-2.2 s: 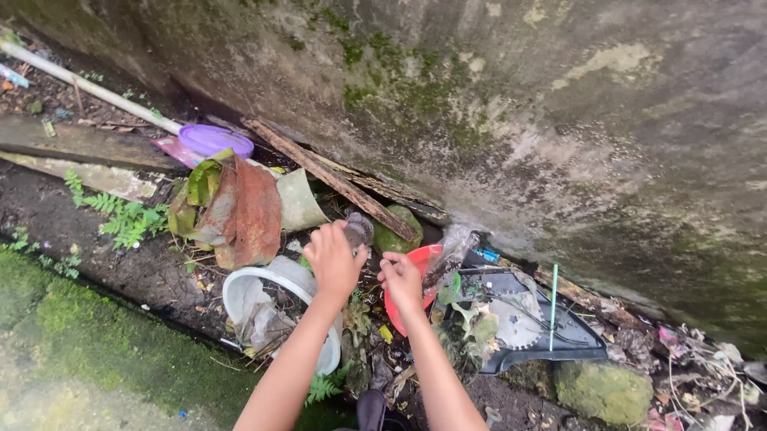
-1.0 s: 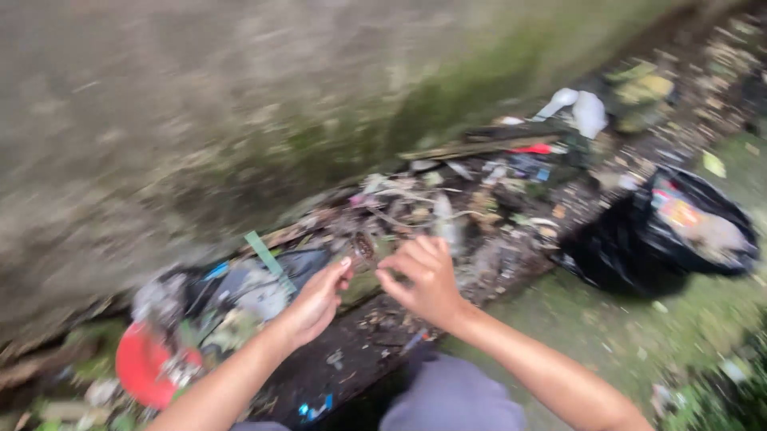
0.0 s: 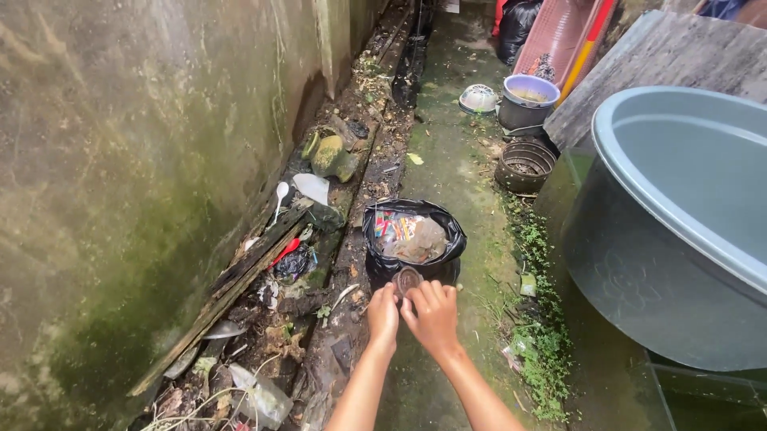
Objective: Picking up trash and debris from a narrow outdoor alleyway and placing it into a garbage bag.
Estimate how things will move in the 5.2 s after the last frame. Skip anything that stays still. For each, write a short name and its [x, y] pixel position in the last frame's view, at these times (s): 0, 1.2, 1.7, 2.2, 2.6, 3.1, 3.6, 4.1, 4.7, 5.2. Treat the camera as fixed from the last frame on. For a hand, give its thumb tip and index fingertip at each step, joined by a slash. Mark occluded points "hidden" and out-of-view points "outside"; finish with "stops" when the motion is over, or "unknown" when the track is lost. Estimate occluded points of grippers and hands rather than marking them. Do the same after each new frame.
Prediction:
small clear plastic cup: [407, 283] [397, 227] hidden hidden hidden hidden hidden hidden hidden hidden
left hand: [392, 286]/[400, 292] [384, 246]/[382, 246] [357, 301]/[357, 296] outside outside outside outside outside outside outside
right hand: [407, 300]/[407, 299] [407, 244]/[413, 235] [369, 291]/[371, 287] outside outside outside outside outside outside outside

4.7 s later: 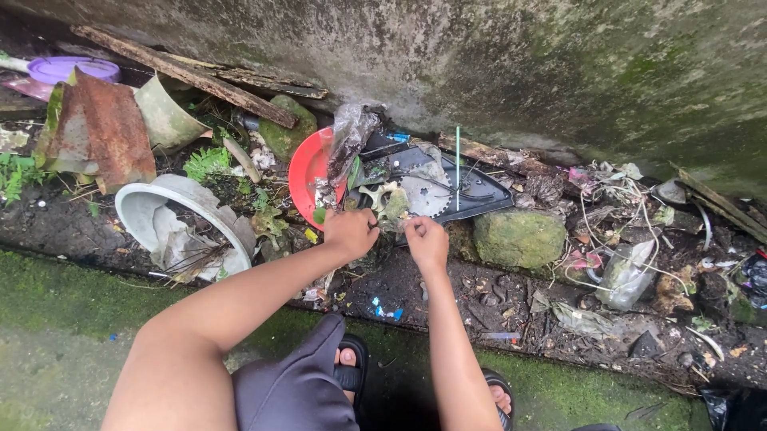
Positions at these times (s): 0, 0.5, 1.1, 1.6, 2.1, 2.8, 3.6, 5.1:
broken red plastic bowl with trash: [314, 175] [314, 175] [314, 175] [316, 165] [318, 177] [319, 180] [325, 180] [445, 206]
left hand: [376, 229]/[373, 226] [367, 194]/[364, 191] [318, 172]/[319, 171] [315, 182]/[291, 168] [298, 172]/[297, 172] [299, 173]/[304, 173] [311, 172]/[313, 169] [429, 201]/[428, 195]
right hand: [409, 225]/[406, 226] [406, 219]/[404, 220] [389, 215]/[387, 216] [384, 218]/[380, 219] [377, 219]/[375, 220] [350, 179]/[356, 183] [356, 176]/[358, 181] [477, 226]/[480, 225]

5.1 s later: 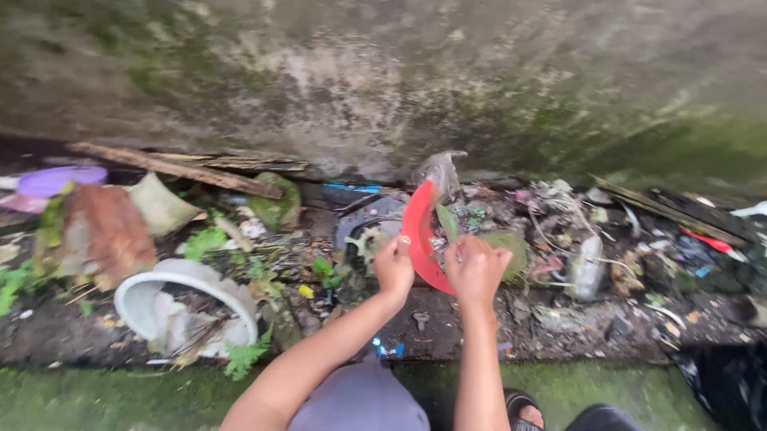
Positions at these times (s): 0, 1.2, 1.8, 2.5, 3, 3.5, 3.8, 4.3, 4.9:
broken red plastic bowl with trash: [424, 237] outside outside outside outside outside outside outside outside
left hand: [410, 236]/[407, 231] outside outside outside outside outside outside outside outside
right hand: [453, 248]/[455, 247] outside outside outside outside outside outside outside outside

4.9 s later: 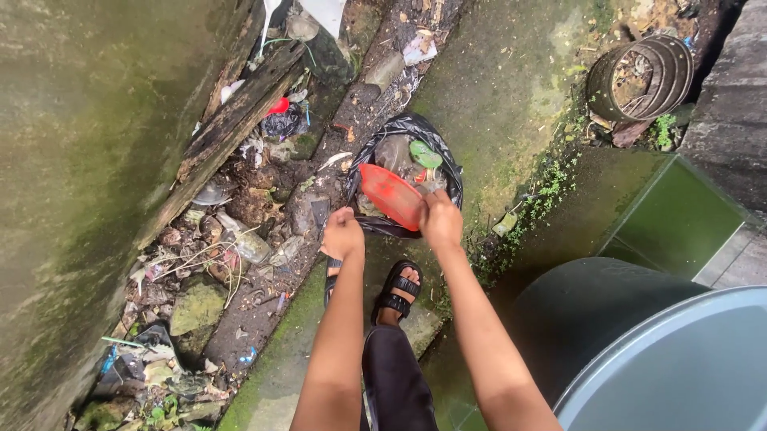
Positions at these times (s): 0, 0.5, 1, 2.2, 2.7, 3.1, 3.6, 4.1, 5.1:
broken red plastic bowl with trash: [391, 196] [386, 194] [392, 205] [386, 203] [385, 206] [398, 220] stops
black garbage bag: [404, 175] [404, 173] [400, 174] [406, 178] [405, 176] [404, 179] [412, 180] [399, 191] [399, 191]
left hand: [348, 213]/[348, 213] [363, 210]/[350, 210] [347, 212]/[346, 217] [369, 233]/[367, 236] [375, 225]/[371, 228] [366, 193]/[349, 191] [364, 199]/[363, 200] [365, 256]/[350, 244] [274, 319]/[269, 301]
right hand: [421, 203]/[420, 201] [419, 190]/[419, 187] [424, 200]/[424, 200] [406, 201]/[407, 203] [399, 211]/[404, 207] [447, 194]/[455, 194] [467, 188]/[468, 191] [415, 253]/[415, 254] [280, 298]/[306, 321]

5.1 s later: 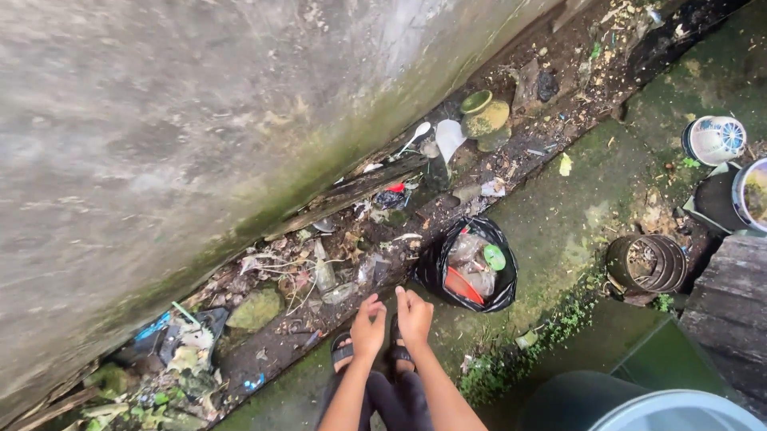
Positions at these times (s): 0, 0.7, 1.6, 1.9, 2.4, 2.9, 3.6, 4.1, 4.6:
left hand: [381, 306]/[377, 295] [356, 285]/[353, 278] [307, 269]/[307, 260] [312, 258]/[311, 257] [314, 260]/[313, 259] [313, 264]/[313, 261] [310, 245]/[306, 247] [320, 240]/[316, 234] [306, 236]/[303, 225]
right hand: [400, 288]/[411, 311] [365, 269]/[367, 269] [319, 261]/[322, 261] [317, 262]/[320, 263] [317, 257]/[320, 258] [319, 257]/[321, 255] [328, 225]/[331, 220] stops

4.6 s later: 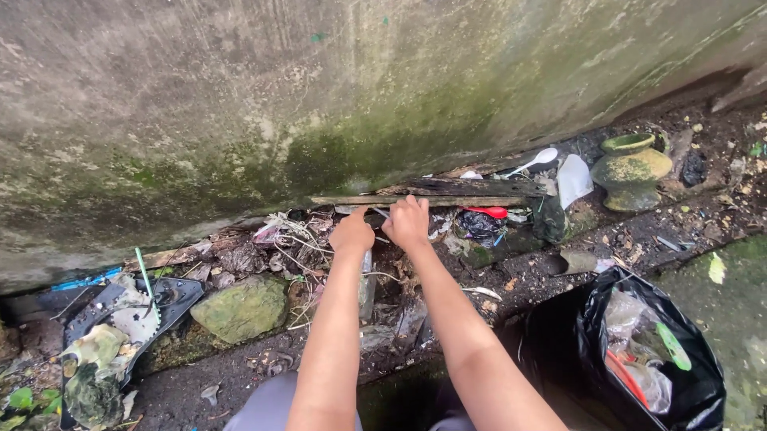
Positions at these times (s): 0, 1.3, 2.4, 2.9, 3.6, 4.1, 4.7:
translucent gray plastic lid: [382, 214] [661, 352] hidden hidden hidden hidden hidden
left hand: [365, 222]/[364, 210] [604, 337]/[624, 331] [570, 328]/[570, 317] [433, 227]/[428, 217] [402, 224]/[401, 222] [418, 200]/[412, 188] [427, 211]/[419, 204]
right hand: [391, 218]/[397, 220] [691, 396]/[700, 402] [590, 304]/[602, 298] [457, 223]/[455, 210] [432, 225]/[425, 218] [449, 212]/[447, 194] [448, 217]/[441, 200]

